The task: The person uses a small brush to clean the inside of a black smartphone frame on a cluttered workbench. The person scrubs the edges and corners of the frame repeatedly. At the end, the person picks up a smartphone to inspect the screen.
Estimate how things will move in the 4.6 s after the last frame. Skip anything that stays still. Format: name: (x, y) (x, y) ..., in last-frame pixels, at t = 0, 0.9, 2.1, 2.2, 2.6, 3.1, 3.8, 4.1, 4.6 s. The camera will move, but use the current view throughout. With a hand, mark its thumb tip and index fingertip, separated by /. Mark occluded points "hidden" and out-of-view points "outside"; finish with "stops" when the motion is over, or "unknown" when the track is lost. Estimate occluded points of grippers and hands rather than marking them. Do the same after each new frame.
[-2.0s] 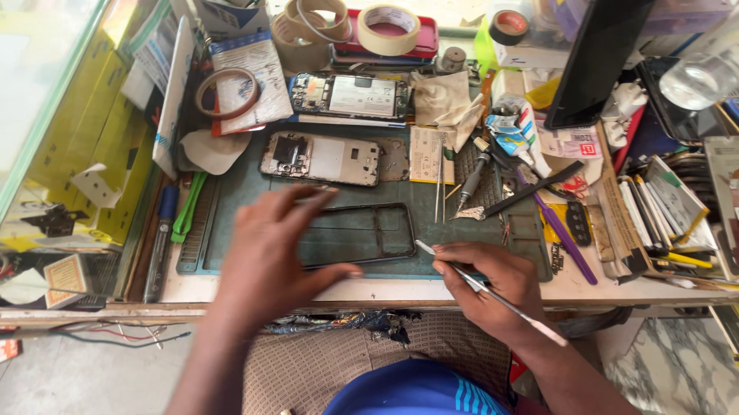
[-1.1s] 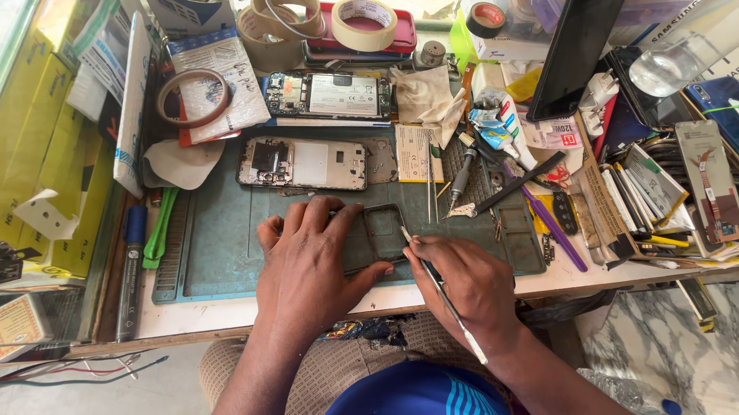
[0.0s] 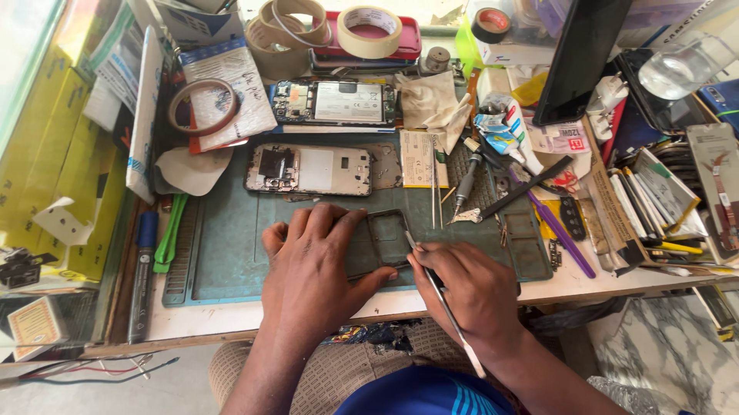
black smartphone frame: (350, 244) (351, 247) (339, 299) (343, 313) (326, 325) stops
thin metal brush-like tool: (445, 303) (471, 310) (493, 306) (484, 307) (452, 290) (430, 292) (424, 285) (417, 281) (428, 286)
left hand: (390, 277)/(359, 211) (390, 282)/(360, 210) (364, 320)/(336, 231) (364, 334)/(328, 247) (355, 345)/(308, 263) stops
right hand: (415, 263)/(421, 257) (431, 264)/(442, 260) (442, 268)/(445, 254) (429, 283)/(430, 270) (397, 285)/(398, 274) (379, 284)/(382, 273) (376, 279)/(380, 268) stops

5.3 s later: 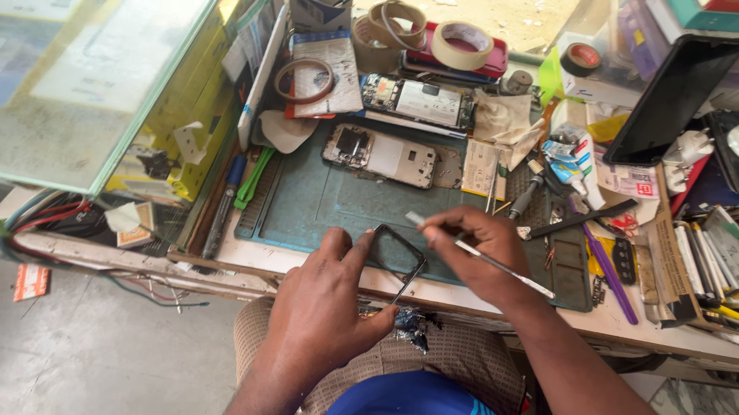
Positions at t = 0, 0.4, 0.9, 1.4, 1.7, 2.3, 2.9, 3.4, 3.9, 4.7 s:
thin metal brush-like tool: (480, 256) (489, 260) (503, 278) (496, 290) (498, 293) (486, 290) (465, 288) (470, 285) (481, 287) (477, 287)
right hand: (424, 232)/(421, 225) (430, 234)/(420, 218) (449, 268)/(446, 254) (439, 270)/(440, 260) (437, 273)/(440, 265) (427, 268)/(437, 263) (417, 270)/(424, 260) (419, 264)/(428, 257) (422, 264)/(433, 262) (422, 265)/(433, 263)

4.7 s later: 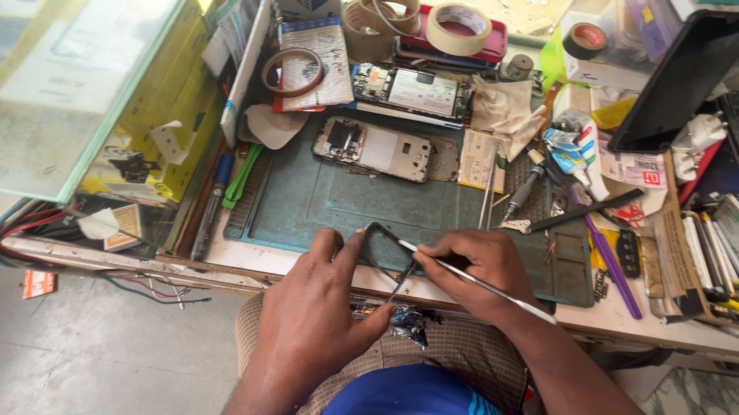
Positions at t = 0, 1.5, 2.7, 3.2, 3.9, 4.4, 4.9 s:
black smartphone frame: (364, 286) (364, 283) (365, 281) (367, 283) (393, 279) (396, 272) (403, 277)
thin metal brush-like tool: (477, 281) (477, 282) (471, 277) (515, 270) (519, 258) (555, 298) (566, 301)
left hand: (389, 310)/(359, 224) (388, 310)/(356, 227) (390, 306)/(362, 221) (392, 307)/(360, 223) (406, 320)/(365, 226) (323, 275)/(331, 247) (321, 274)/(331, 248)
right hand: (420, 259)/(431, 257) (418, 258)/(425, 254) (415, 255)/(424, 249) (441, 257)/(447, 256) (448, 225)/(441, 222) (483, 254)/(475, 235) (489, 261)/(481, 245)

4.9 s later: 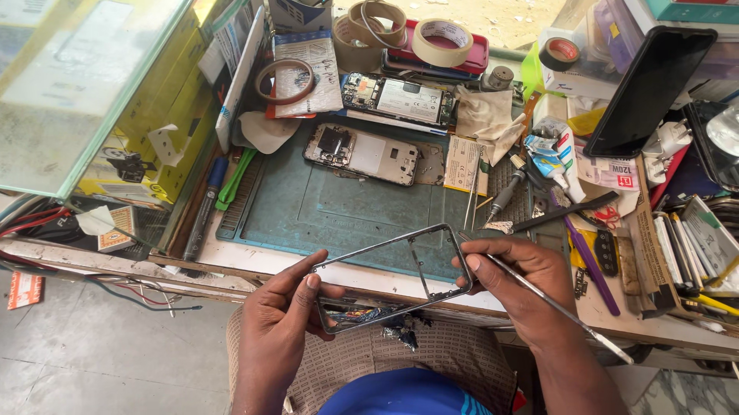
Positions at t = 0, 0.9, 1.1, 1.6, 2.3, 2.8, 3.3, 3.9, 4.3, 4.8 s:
black smartphone frame: (393, 279) (384, 279) (379, 267) (365, 242) (362, 232) (362, 232) (362, 232) (370, 227) stops
thin metal brush-like tool: (547, 300) (526, 305) (521, 306) (487, 303) (499, 351) (522, 264) (517, 259) (498, 236) (496, 232) (480, 229)
left hand: (314, 277)/(324, 253) (374, 343)/(307, 224) (361, 302)/(327, 230) (341, 280)/(344, 192) (405, 330)/(393, 331) (362, 268)/(353, 255) (370, 263)/(367, 248) (419, 269)/(394, 210) (415, 255)/(389, 202) (419, 255)/(391, 200)
right hand: (475, 263)/(467, 248) (455, 271)/(459, 263) (455, 270)/(454, 266) (440, 265)/(442, 258) (436, 354)/(442, 341) (467, 250)/(473, 243) (459, 250)/(460, 237) (455, 235)/(450, 223) (451, 229)/(447, 222) (443, 228)/(440, 222)

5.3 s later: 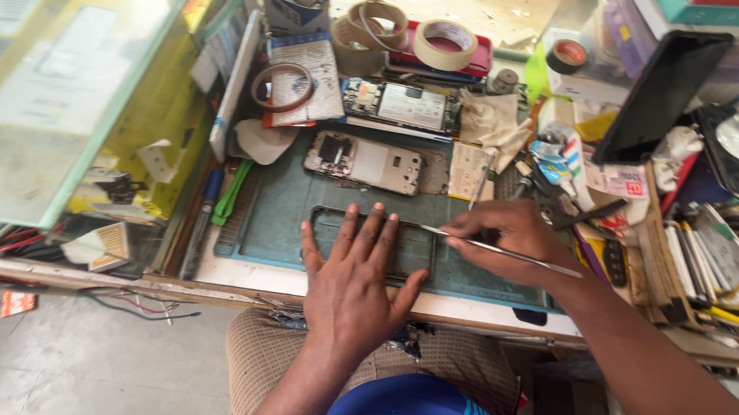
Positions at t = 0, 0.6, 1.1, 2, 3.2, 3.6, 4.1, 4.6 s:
thin metal brush-like tool: (501, 250) (481, 245) (470, 242) (486, 246) (451, 237) (434, 233) (439, 262) (473, 332)
left hand: (421, 272)/(389, 214) (423, 276)/(387, 214) (424, 276)/(385, 212) (392, 268)/(320, 200) (391, 274)/(321, 199) (394, 271)/(322, 199) (369, 264)/(326, 214) (317, 348)/(297, 361)
right hand: (451, 245)/(453, 237) (438, 243)/(439, 235) (427, 239)/(423, 227) (441, 243)/(439, 233) (405, 236)/(402, 222) (391, 234)/(390, 221) (392, 267)/(388, 253) (423, 348)/(419, 341)

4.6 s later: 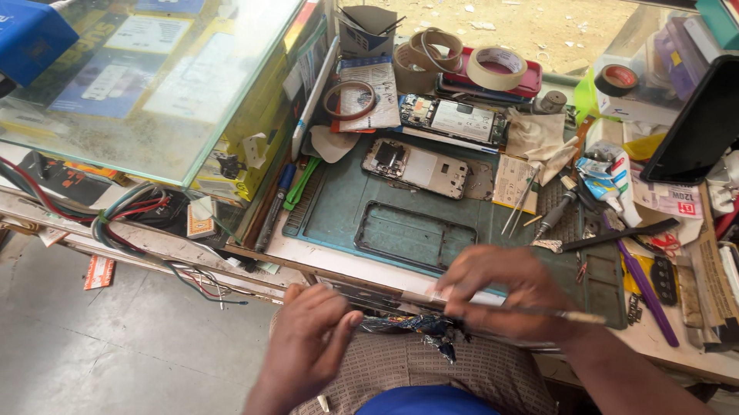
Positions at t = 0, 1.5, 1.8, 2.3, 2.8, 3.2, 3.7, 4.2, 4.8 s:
black smartphone frame: (416, 240) (417, 229) (419, 225) (419, 229) stops
thin metal brush-like tool: (508, 307) (427, 199) (430, 198) (430, 202) (426, 198) (426, 204) (436, 200) stops
left hand: (361, 315)/(342, 325) (364, 230)/(344, 223) (365, 226)/(350, 223) stops
right hand: (460, 318)/(457, 310) (392, 223)/(391, 224) (394, 221)/(393, 222) (392, 227)/(390, 228) (390, 221)/(389, 225) (393, 229)/(389, 227) stops

